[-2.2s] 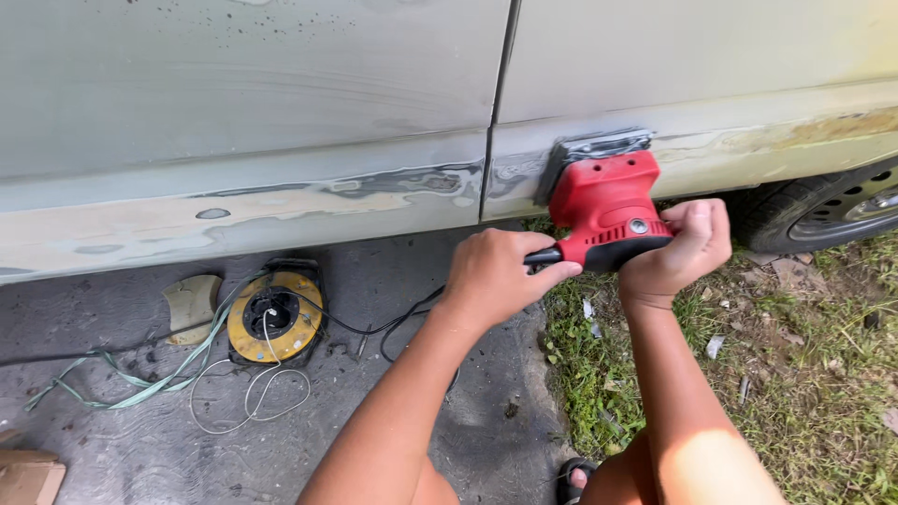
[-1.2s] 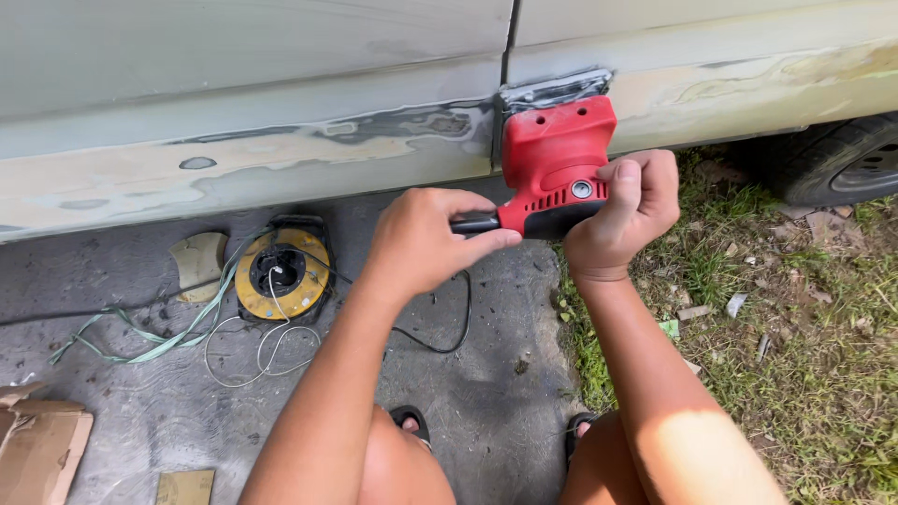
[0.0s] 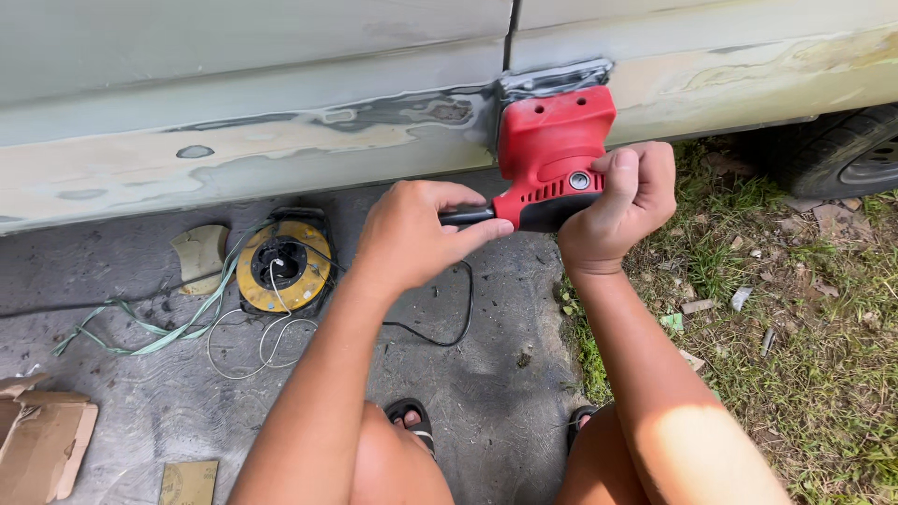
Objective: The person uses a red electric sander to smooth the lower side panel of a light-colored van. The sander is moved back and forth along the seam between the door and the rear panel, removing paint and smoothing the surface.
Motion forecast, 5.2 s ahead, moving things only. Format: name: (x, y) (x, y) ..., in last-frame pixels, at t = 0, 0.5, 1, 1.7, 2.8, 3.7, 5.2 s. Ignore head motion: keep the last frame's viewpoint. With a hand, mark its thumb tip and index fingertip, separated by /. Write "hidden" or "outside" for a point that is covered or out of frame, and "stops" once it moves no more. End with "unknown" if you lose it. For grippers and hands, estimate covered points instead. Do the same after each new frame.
red electric sander: (556, 144) (575, 139) (590, 137) (593, 140) (653, 125) (532, 147) (639, 124)
left hand: (503, 230)/(489, 208) (523, 223)/(510, 215) (551, 221)/(518, 227) (544, 213)/(531, 215) (615, 203)/(591, 195) (484, 232)/(475, 208) (597, 205)/(581, 189)
right hand: (626, 154)/(595, 176) (663, 149)/(623, 169) (703, 151)/(659, 168) (706, 143)/(658, 160) (780, 140)/(722, 154) (594, 156)/(573, 184) (764, 132)/(706, 154)

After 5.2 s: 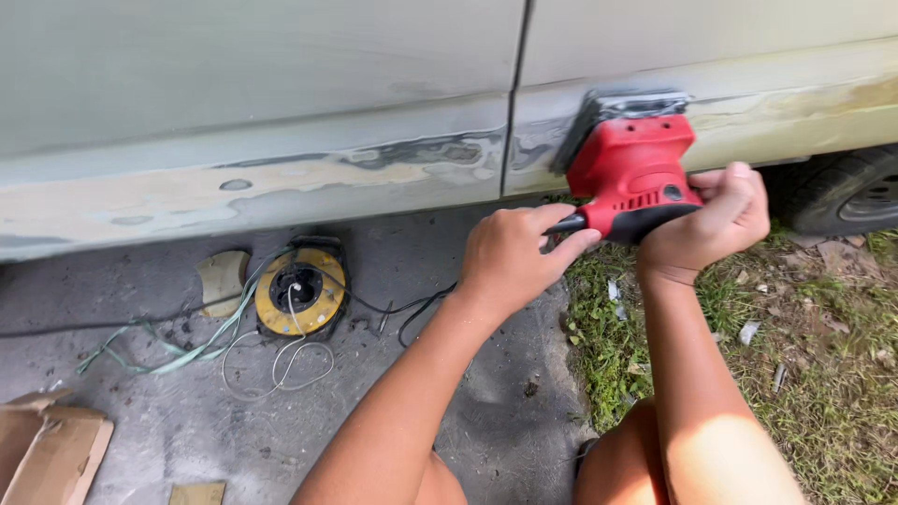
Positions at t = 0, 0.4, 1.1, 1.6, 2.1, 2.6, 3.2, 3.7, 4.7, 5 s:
red electric sander: (631, 166) (485, 191) (631, 165) (483, 188) (584, 175) (592, 188) (563, 183) (562, 182) (561, 187) (556, 192)
left hand: (594, 236)/(581, 222) (430, 267)/(423, 243) (585, 235)/(576, 211) (438, 267)/(423, 239) (548, 254)/(536, 229) (553, 258)/(543, 236) (523, 262)/(513, 240) (525, 258)/(518, 232) (528, 258)/(515, 247) (520, 262)/(508, 257)
right hand: (743, 174)/(693, 192) (521, 207)/(512, 227) (721, 160)/(686, 190) (519, 201)/(505, 225) (644, 175)/(627, 202) (649, 185)/(634, 211) (613, 185)/(605, 210) (621, 174)/(619, 197) (617, 184)/(614, 198) (602, 188)/(600, 195)

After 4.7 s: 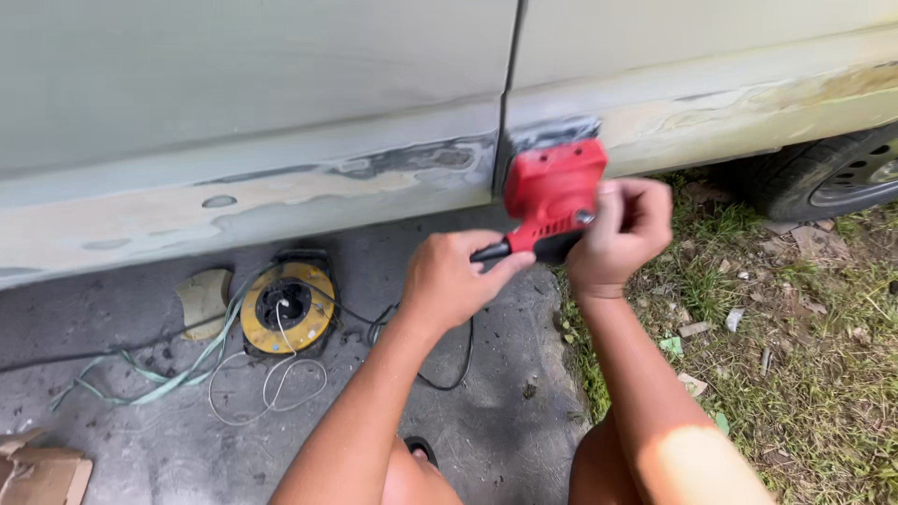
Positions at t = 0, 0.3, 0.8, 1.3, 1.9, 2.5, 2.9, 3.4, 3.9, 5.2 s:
red electric sander: (556, 187) (551, 192) (568, 166) (556, 197) (573, 166) (566, 184) (568, 177) (569, 190) (565, 178) (599, 184)
left hand: (528, 260)/(512, 249) (519, 265)/(506, 260) (539, 248)/(518, 248) (526, 264)/(507, 264) (544, 248)/(524, 248) (537, 252)/(517, 249) (543, 251)/(523, 246) (540, 262)/(522, 267) (540, 247)/(517, 245) (559, 257)/(552, 243)
right hand: (612, 181)/(609, 195) (597, 186)/(595, 193) (648, 169)/(643, 163) (606, 190)/(603, 191) (657, 158)/(658, 155) (634, 176)/(632, 175) (631, 165)/(639, 168) (605, 180)/(618, 180) (621, 170)/(632, 168) (670, 171)/(679, 174)

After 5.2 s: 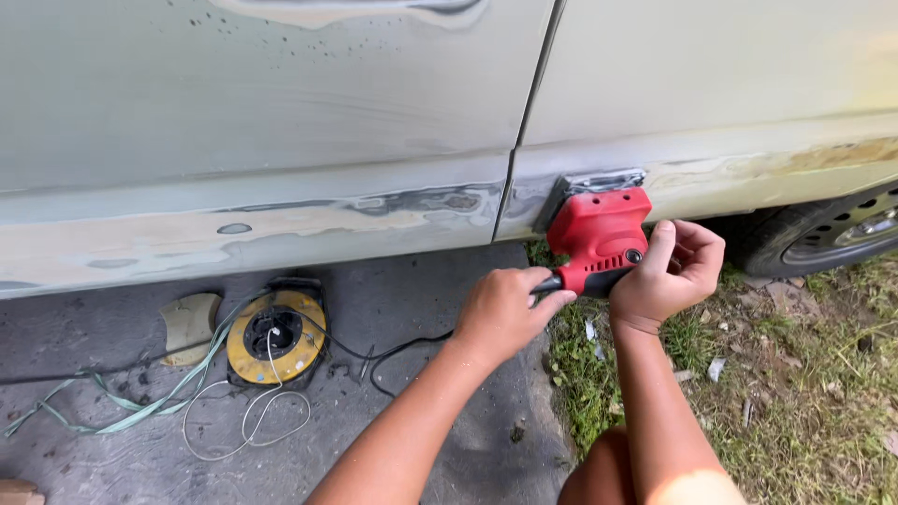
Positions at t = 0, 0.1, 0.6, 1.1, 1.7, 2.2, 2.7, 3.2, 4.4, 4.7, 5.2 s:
red electric sander: (599, 231) (594, 229) (588, 230) (588, 230) (588, 231) (576, 233) (588, 226) (609, 226) (587, 227) (601, 231) (597, 229)
left hand: (562, 297)/(555, 284) (557, 297)/(549, 282) (551, 301)/(541, 288) (551, 298)/(547, 286) (553, 299)/(549, 288) (538, 300)/(537, 293) (593, 287)/(539, 189) (607, 258)/(533, 185) (576, 286)/(532, 298) (591, 289)/(552, 293) (586, 287)/(552, 295)
right hand: (664, 224)/(672, 227) (657, 225)/(666, 227) (632, 225)/(651, 225) (638, 222)/(655, 224) (636, 224)/(653, 225) (621, 224)/(637, 225) (635, 220)/(652, 222) (666, 219)/(679, 223) (632, 225)/(643, 225) (656, 226)/(665, 226) (651, 225)/(659, 224)

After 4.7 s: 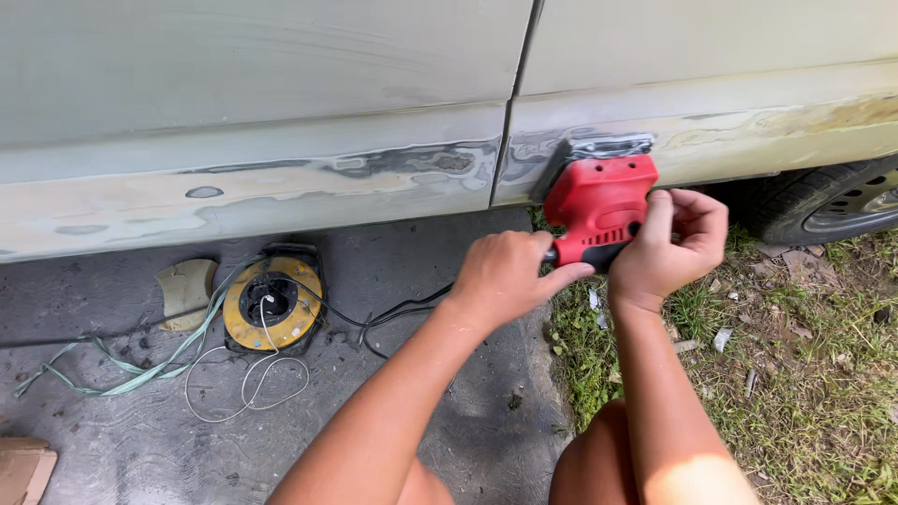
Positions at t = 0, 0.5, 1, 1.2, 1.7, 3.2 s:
red electric sander: (600, 201) (596, 198) (571, 201) (570, 203) (641, 192) (608, 194)
left hand: (585, 265)/(545, 269) (580, 263)/(544, 271) (556, 274)/(520, 269) (553, 278)/(516, 276) (652, 259)/(562, 127) (619, 237)/(543, 122)
right hand: (662, 195)/(671, 196) (655, 194)/(665, 193) (623, 197)/(627, 200) (617, 202)/(617, 204) (724, 191)/(729, 192) (676, 189)/(682, 195)

